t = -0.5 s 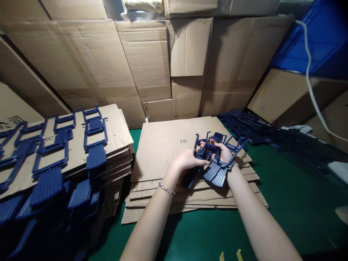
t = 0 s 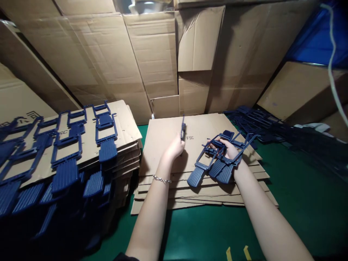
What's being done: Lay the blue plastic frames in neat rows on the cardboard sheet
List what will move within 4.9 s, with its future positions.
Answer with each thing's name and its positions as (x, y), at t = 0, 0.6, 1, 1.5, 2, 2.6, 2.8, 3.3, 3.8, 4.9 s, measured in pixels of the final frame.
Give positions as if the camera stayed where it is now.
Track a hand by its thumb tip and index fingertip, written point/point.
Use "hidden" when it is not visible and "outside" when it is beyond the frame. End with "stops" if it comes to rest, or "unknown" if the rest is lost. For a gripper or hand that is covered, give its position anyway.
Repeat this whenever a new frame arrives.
bunch of blue plastic frames: (222, 157) (222, 157) (223, 155) (228, 154) (232, 153) (232, 153) stops
small blue plastic frame: (183, 130) (169, 134) (160, 133) (160, 134) (160, 134) (160, 134) (160, 134) (160, 133) stops
small blue plastic frame: hidden hidden hidden hidden (198, 141) (185, 148) (182, 145) (181, 142) (181, 142) (173, 138)
left hand: (182, 143)/(181, 136) (176, 144)/(175, 139) (165, 143)/(164, 135) (216, 170)/(207, 155) (195, 154)/(197, 148) (198, 155)/(189, 145) (191, 152)/(186, 142) (165, 146)/(164, 138) (166, 144)/(165, 137) (181, 155)/(178, 151)
right hand: (219, 141)/(218, 140) (218, 141)/(217, 141) (217, 140)/(217, 140) (223, 139)/(223, 139) (229, 139)/(229, 136) (227, 139)/(227, 137) (227, 139)/(226, 137) (226, 139)/(226, 137) (225, 139)/(225, 137) (224, 139)/(223, 137)

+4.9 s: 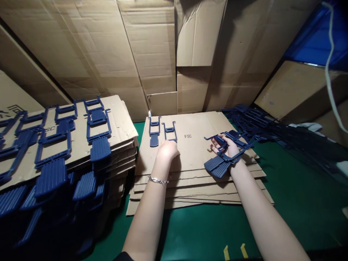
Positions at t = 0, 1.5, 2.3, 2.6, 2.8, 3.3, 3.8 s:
bunch of blue plastic frames: (227, 152) (224, 160) (227, 157) (226, 157) (223, 158) (228, 159) (227, 159)
small blue plastic frame: hidden (200, 134) (200, 140) (200, 133) (194, 133) (191, 135) (182, 130)
left hand: (179, 154)/(175, 149) (187, 133)/(190, 136) (181, 136)/(186, 129) (198, 140)/(199, 133) (207, 148)/(206, 149) (205, 151)/(202, 144) (192, 146)/(190, 136)
right hand: (222, 138)/(221, 136) (213, 135)/(204, 138) (228, 131)/(222, 141) (222, 131)/(218, 140) (210, 136)/(205, 138) (211, 138)/(205, 139) (211, 139)/(207, 139)

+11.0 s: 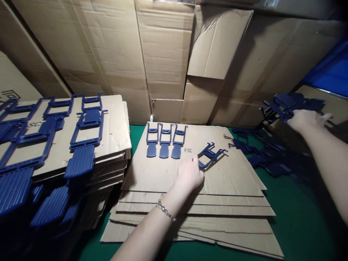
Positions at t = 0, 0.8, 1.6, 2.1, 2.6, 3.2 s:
bunch of blue plastic frames: (209, 157) (186, 132) (196, 140) (194, 139) (196, 128) hidden
tangled bunch of blue plastic frames: (288, 109) (221, 164) (230, 185) stops
left hand: (200, 170)/(196, 157) (179, 152)/(178, 137) (186, 154)/(185, 137) (184, 155)/(183, 139) (200, 145)/(198, 146) (179, 131)/(185, 129)
right hand: (283, 120)/(291, 120) (234, 175)/(229, 172) unknown

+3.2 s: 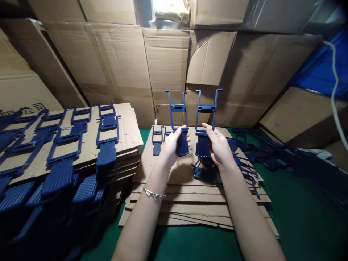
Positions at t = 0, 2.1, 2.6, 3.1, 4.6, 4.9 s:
large blue plastic frame: (205, 125) (153, 165) (149, 170) (146, 174) (145, 167) (145, 167)
large blue plastic frame: (179, 123) (139, 114) (156, 127) (156, 139) (174, 167) (171, 168)
left hand: (181, 129)/(186, 127) (148, 128)/(150, 136) (164, 131)/(158, 132) (155, 131)/(156, 138) (169, 161)/(170, 161) (166, 164)/(165, 165)
right hand: (207, 126)/(202, 125) (145, 170)/(154, 171) unknown

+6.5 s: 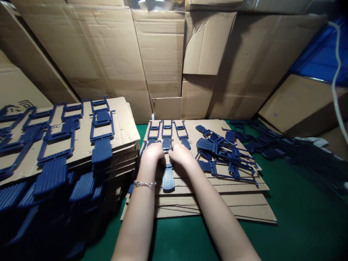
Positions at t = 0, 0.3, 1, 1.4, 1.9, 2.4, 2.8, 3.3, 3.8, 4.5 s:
tangled bunch of blue plastic frames: (223, 153) (224, 154) (220, 152) (229, 154) (225, 153) (225, 153) (230, 150) (234, 150) stops
large blue plastic frame: hidden hidden hidden hidden (178, 121) (182, 123) (184, 125) (204, 124) (198, 148) (188, 165)
large blue plastic frame: hidden hidden hidden hidden (173, 120) (177, 122) (181, 123) (199, 124) (179, 119) (173, 117)
left hand: (162, 156)/(162, 149) (176, 148)/(175, 144) (192, 142)/(193, 134) (186, 145)/(192, 129) (163, 137)/(164, 133) (168, 138)/(165, 126) (178, 140)/(169, 131) (198, 142)/(195, 140) (175, 132)/(172, 133) (172, 129)/(167, 132)
right hand: (173, 151)/(172, 150) (201, 150)/(203, 139) (213, 145)/(211, 138) (194, 145)/(186, 136) (187, 149)/(190, 141) (198, 149)/(197, 143) (206, 145)/(207, 141) (202, 128)/(197, 127) (198, 140)/(198, 130) (196, 155)/(192, 153)

